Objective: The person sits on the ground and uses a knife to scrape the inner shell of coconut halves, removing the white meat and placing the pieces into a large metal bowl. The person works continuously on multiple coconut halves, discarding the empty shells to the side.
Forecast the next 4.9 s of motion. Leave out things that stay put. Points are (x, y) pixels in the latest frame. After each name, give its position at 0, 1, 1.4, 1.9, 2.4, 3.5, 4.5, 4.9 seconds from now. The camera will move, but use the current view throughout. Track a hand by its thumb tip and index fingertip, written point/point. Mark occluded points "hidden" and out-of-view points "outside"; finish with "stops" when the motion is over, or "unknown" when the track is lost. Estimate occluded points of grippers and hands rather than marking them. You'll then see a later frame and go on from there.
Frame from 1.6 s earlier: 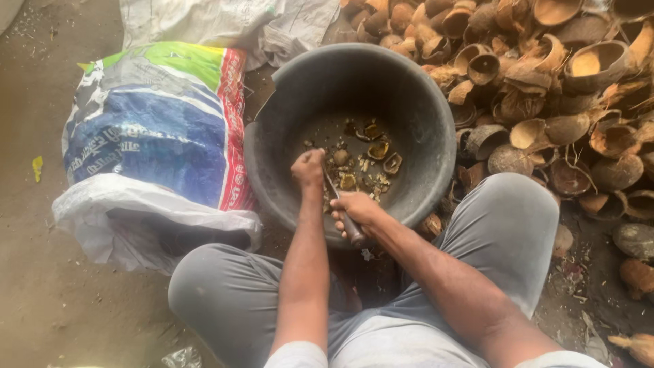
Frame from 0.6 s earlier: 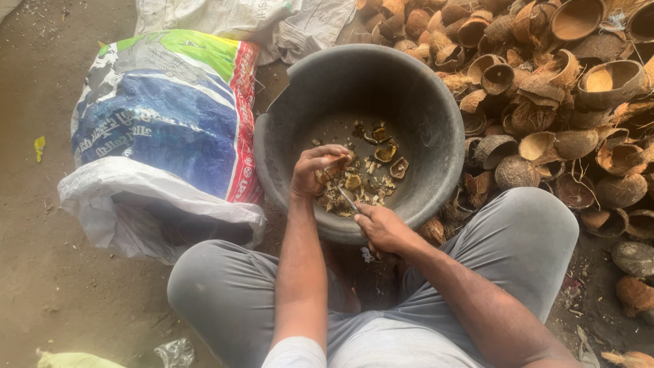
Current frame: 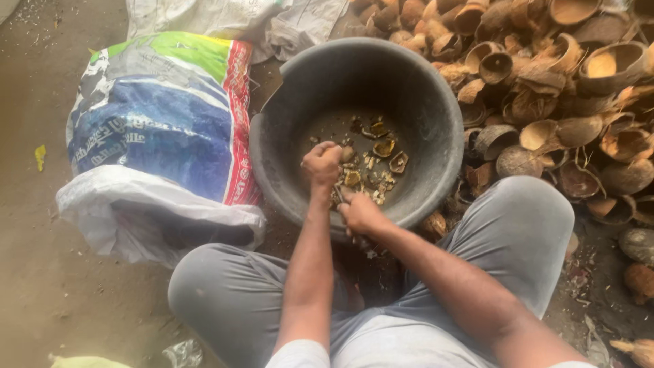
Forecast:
knife with dark handle: (345, 205) (358, 217) (351, 209) (353, 205) (352, 206) (354, 183) (351, 192) (348, 195)
small shallow coconut shell half: (335, 164) (333, 172) (325, 161) (329, 165) (330, 163) (312, 156) (328, 168) (330, 163)
left hand: (332, 147)/(331, 143) (337, 166)/(349, 159) (318, 151)/(328, 141) (328, 161)/(341, 151) (330, 154)/(339, 145) (299, 144)/(316, 131) (323, 162)/(345, 154) (325, 159)/(344, 149)
right hand: (340, 211)/(337, 200) (350, 217)/(350, 224) (345, 211)/(347, 217) (350, 208)/(347, 212) (346, 209)/(353, 212) (363, 193)/(356, 181) (360, 200)/(355, 181) (355, 202)/(352, 183)

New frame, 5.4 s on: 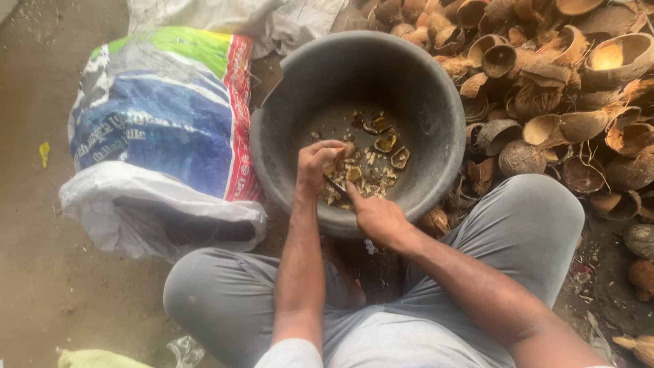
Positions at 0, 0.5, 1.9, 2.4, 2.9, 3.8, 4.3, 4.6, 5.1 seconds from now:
knife with dark handle: (346, 196) (349, 189) (346, 195) (345, 195) (361, 222) (346, 199) (362, 199) (369, 186) (366, 201)
small shallow coconut shell half: (331, 162) (323, 157) (319, 166) (318, 163) (336, 172) (332, 167) (318, 163) (324, 157) (325, 166)
left hand: (332, 153)/(342, 146) (314, 144)/(328, 137) (306, 151)/(322, 143) (311, 148)/(323, 141) (336, 156)/(334, 159) (324, 149)/(331, 152) (295, 146)/(315, 135) (304, 147)/(322, 135) (300, 153)/(326, 150)
right hand: (359, 208)/(350, 181) (352, 200)/(353, 188) (350, 205)/(352, 196) (360, 201)/(348, 187) (342, 208)/(344, 199) (347, 205)/(342, 188) (370, 208)/(362, 179) (383, 212)/(375, 174) (377, 223)/(367, 193)

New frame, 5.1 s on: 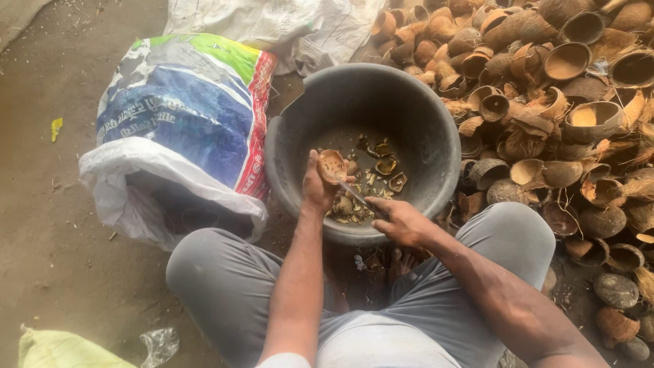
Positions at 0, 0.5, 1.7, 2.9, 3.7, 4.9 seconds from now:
knife with dark handle: (366, 202) (370, 212) (366, 212) (359, 215) (362, 206) (363, 208)
small shallow coconut shell half: (332, 167) (339, 183) stops
left hand: (312, 151)/(336, 153) (326, 161)/(337, 159) stops
right hand: (374, 223)/(368, 196) (374, 225)/(369, 201) (369, 226)/(367, 203) (363, 228)/(355, 210) (370, 225)/(361, 201) (367, 222)/(362, 197)

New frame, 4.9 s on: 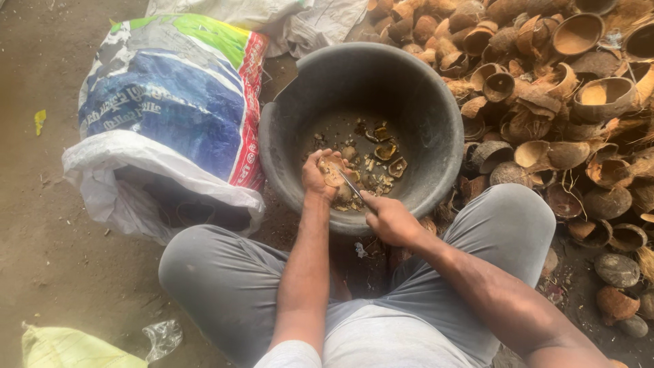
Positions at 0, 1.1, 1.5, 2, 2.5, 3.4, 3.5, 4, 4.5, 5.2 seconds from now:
knife with dark handle: (360, 196) (361, 197) (352, 201) (353, 202) (350, 204) (348, 205) (351, 207) (358, 197) (351, 202) (351, 214)
right hand: (365, 210)/(358, 185) (364, 206)/(356, 179) (357, 210)/(348, 182) (356, 207)/(348, 190) (358, 217)/(343, 191) (358, 219)/(345, 196) (357, 218)/(345, 198) (363, 214)/(354, 189) (354, 212)/(347, 185) (353, 217)/(341, 197)

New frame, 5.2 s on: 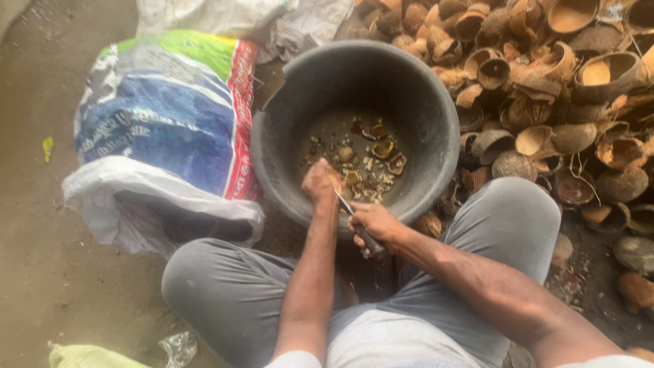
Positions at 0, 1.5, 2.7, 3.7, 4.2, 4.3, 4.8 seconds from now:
knife with dark handle: (353, 216) (371, 195) (367, 182) (352, 183) (347, 194) (354, 197) (367, 212)
small shallow coconut shell half: (334, 180) (335, 181) (328, 154) hidden hidden hidden hidden
left hand: (322, 160)/(326, 162) (339, 176)/(345, 168) (307, 142)/(317, 139) (430, 106)/(423, 79) (274, 149)/(283, 136) (267, 157)/(276, 143) (229, 214)/(233, 193)
right hand: (354, 219)/(342, 199) (391, 209)/(372, 185) (382, 200)/(368, 185) (364, 201)/(357, 194) (360, 209)/(358, 204) (365, 212)/(364, 209) (377, 239)/(380, 222)

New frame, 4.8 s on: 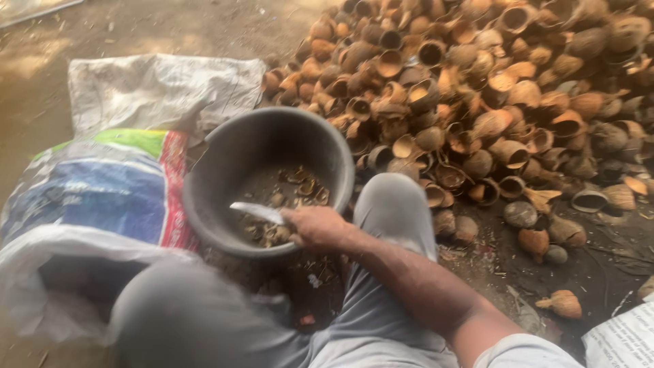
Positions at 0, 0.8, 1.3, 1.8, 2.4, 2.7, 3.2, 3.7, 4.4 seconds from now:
knife with dark handle: (276, 217) (265, 228) (267, 235) (266, 249) (342, 188) (325, 178) (316, 152) (231, 232) (205, 251)
large grey basin with broken rim: (270, 182) (270, 182) (270, 182) (270, 182) (259, 184) (243, 174) (233, 161) (201, 169) (197, 166)
husked coconut shell with jagged opening: hidden hidden hidden hidden hidden hidden hidden (129, 335) (191, 282)
left hand: (159, 265)/(161, 251) (167, 246)/(161, 233) (147, 272)/(132, 250) (179, 284)/(167, 264) (201, 288)/(193, 262) (198, 282)/(189, 253) (146, 328)/(139, 335) (123, 322)/(84, 342) (164, 296)/(172, 280)
right hand: (292, 234)/(291, 222) (285, 235)/(284, 233) (280, 238)/(282, 235) (283, 261)/(285, 250) (328, 200)/(343, 194) (313, 193)/(326, 180) (304, 169)/(314, 158) (256, 243)/(257, 234) (196, 260)/(212, 264)

